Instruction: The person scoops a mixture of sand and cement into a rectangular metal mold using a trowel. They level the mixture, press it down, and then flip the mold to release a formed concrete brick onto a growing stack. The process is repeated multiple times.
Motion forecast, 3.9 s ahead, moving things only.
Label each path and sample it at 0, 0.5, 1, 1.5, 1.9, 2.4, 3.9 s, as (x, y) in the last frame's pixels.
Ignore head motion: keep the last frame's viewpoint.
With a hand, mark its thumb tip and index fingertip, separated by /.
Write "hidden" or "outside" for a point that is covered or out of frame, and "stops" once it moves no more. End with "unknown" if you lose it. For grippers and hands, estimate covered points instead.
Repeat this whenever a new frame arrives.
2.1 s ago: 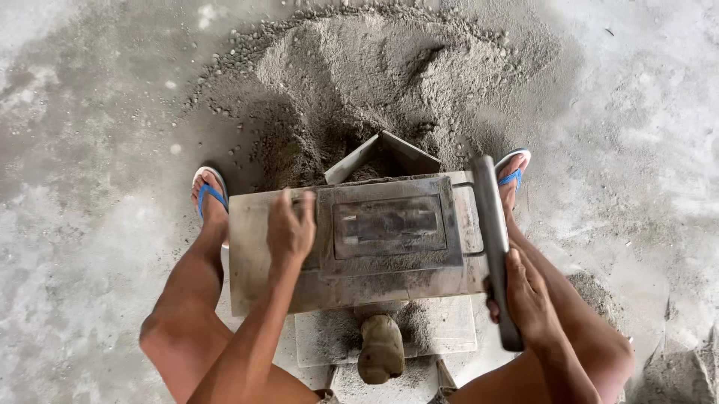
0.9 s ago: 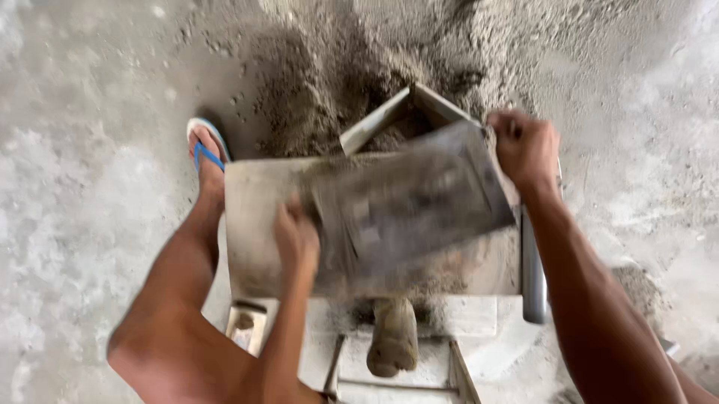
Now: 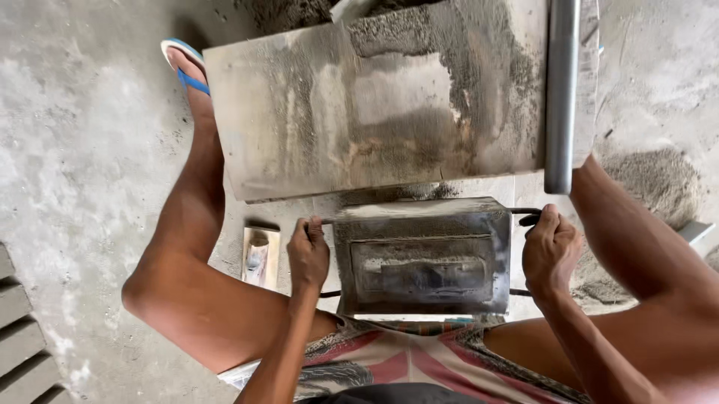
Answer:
rectangular metal mold with handles: (421, 258) (415, 218) (413, 215) (413, 215) (413, 215) (413, 215) hidden
dark metal press lid with handle: (421, 273) (416, 287) (435, 271) (395, 225) (244, 117) (268, 133) hidden
fresh concrete brick: (418, 211) (411, 248) (411, 248) (411, 248) (411, 248) (411, 248) hidden
left hand: (315, 221)/(321, 238) (340, 216)/(339, 220) (449, 315)/(442, 262) (413, 251)/(390, 206) (284, 123)/(241, 114) (322, 217)/(344, 221) unknown
right hand: (550, 215)/(525, 237) (502, 201)/(494, 207) (507, 311)/(514, 269) (455, 248)/(451, 198) (274, 96)/(247, 48) (527, 211)/(511, 212) unknown

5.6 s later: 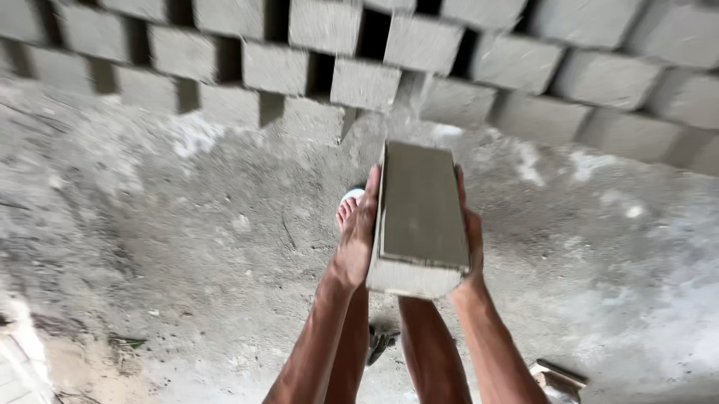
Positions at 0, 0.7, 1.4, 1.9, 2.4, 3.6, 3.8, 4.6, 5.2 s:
fresh concrete brick: (422, 213) (413, 150) (405, 155) hidden hidden hidden hidden hidden hidden
black rectangular base plate: (416, 292) (399, 178) (395, 186) hidden outside outside outside outside outside
left hand: (371, 216)/(373, 177) (371, 110)/(388, 116) (359, 164)/(359, 151) outside unknown
right hand: (466, 216)/(455, 179) (445, 136)/(428, 147) (420, 179)/(410, 167) unknown

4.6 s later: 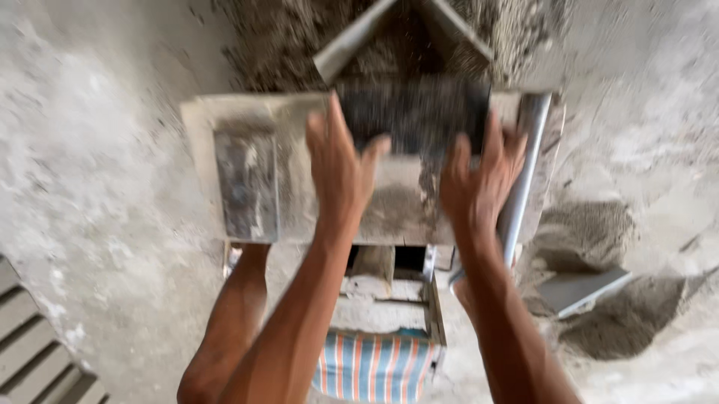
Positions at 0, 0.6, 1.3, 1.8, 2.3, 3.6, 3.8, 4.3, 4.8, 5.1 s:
rectangular metal mold with handles: (388, 264) (388, 264) (384, 250) (387, 246) (399, 212) (403, 157) stops
black rectangular base plate: (413, 118) (393, 163) (395, 173) (395, 173) (395, 173) (395, 173) (395, 173) (395, 173) (395, 173) hidden
beige flat scraper: (354, 39) (354, 39) (354, 39) (354, 39) (354, 39) (248, 26) (266, 21) outside outside (328, 56)
beige flat scraper: (455, 34) (455, 34) (455, 34) (455, 34) (455, 34) (483, 9) outside outside outside (547, 75)
left hand: (388, 135)/(321, 94) (372, 200)/(320, 161) (312, 263)/(318, 236) (314, 237)/(310, 237) (259, 207)/(276, 212) (238, 17)/(231, 33) (277, 24)/(273, 42) (319, 24)/(322, 23) (317, 13)/outside (331, 124)/(323, 88)
right hand: (465, 136)/(488, 105) (440, 193)/(467, 169) (454, 254)/(457, 241) (448, 257)/(454, 253) (531, 236)/(505, 236) (488, 15)/(500, 23) (437, 5)/(448, 25) (416, 5)/(407, 20) (511, 2)/(487, 2) (512, 121)/(488, 125)

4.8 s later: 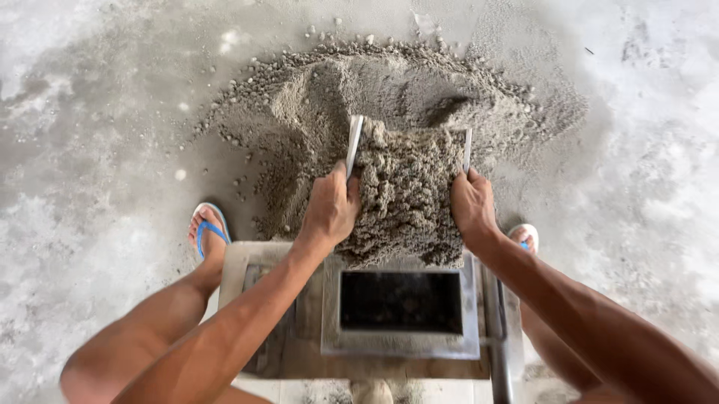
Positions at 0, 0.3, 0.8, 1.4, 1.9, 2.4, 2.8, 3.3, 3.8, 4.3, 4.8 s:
beige flat scraper: (352, 157) (365, 195) (393, 220) (372, 172) (337, 187) (354, 210) (366, 238) (384, 231) (352, 188) (377, 174) (377, 174)
beige flat scraper: (467, 159) (490, 204) (441, 253) (457, 223) (387, 235) (398, 280) (467, 274) (490, 278) (469, 195) (408, 181) (408, 181)
left hand: (356, 186)/(354, 179) (364, 243)/(360, 221) (375, 259)/(371, 248) (357, 193)/(357, 190) (336, 191)/(332, 184) (341, 272)/(334, 245) (368, 324)/(352, 293) (348, 283)/(379, 260) (359, 193)/(359, 176) (304, 263)/(305, 285) (153, 307)/(165, 290)
right hand: (463, 189)/(449, 190) (480, 238)/(466, 244) (473, 314)/(462, 273) (483, 227)/(477, 225) (401, 222)/(398, 224) (438, 316)/(407, 303) (500, 344)/(484, 300) (537, 333)/(528, 333) (466, 195)/(475, 200) (497, 303)/(501, 291) (234, 280)/(241, 266)

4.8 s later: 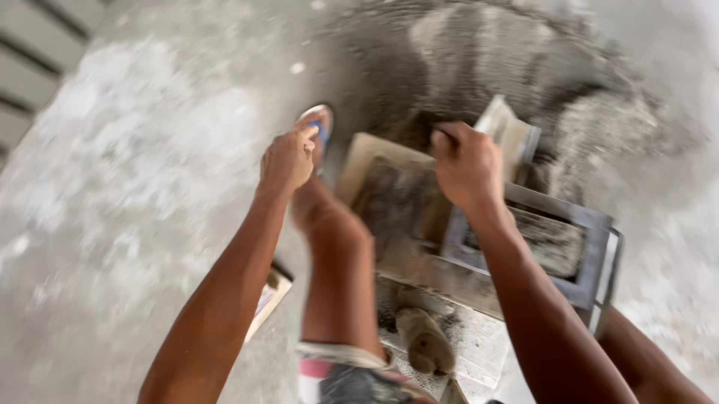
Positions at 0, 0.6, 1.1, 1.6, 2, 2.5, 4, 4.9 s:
steel pipe: (603, 286) (603, 286) (603, 286) (620, 296) (703, 313) (614, 325) (594, 297) (609, 291)
wooden tamper block with handle: (267, 301) (256, 287) (497, 169) (586, 243) (569, 242) (562, 241) (541, 239) (558, 242)
left hand: (308, 151)/(319, 142) (275, 289)/(264, 276) (547, 188)/(519, 152) (635, 295)/(619, 244) (622, 288)/(603, 246) (523, 279)/(537, 206) (501, 269)/(523, 206) (576, 284)/(574, 237)
right hand: (438, 140)/(438, 135) (249, 214)/(255, 215) (687, 253)/(673, 248) (604, 305)/(611, 322) outside/(671, 304) (627, 288)/(602, 307) (633, 292)/(656, 273) (647, 332)/(651, 325)

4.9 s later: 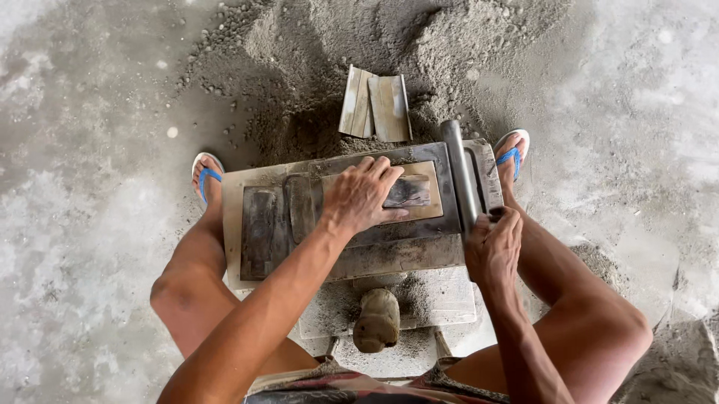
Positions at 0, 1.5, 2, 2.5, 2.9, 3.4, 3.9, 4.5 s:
gray flat scraper: (643, 296) (643, 296) (643, 296) (643, 296) (657, 352) (570, 317) (708, 348) (456, 227)
left hand: (410, 222)/(395, 182) (198, 209)/(183, 186) (360, 200)/(373, 172) (662, 262)/(670, 240) outside/(694, 329) outside/(675, 301) outside/(697, 267) (364, 201)/(364, 174)
right hand: (489, 227)/(495, 217) (235, 241)/(228, 219) (369, 216)/(389, 184) (698, 292)/outside (631, 358)/(631, 367) (564, 315)/(555, 314) (659, 348)/(663, 364) (447, 241)/(460, 241)

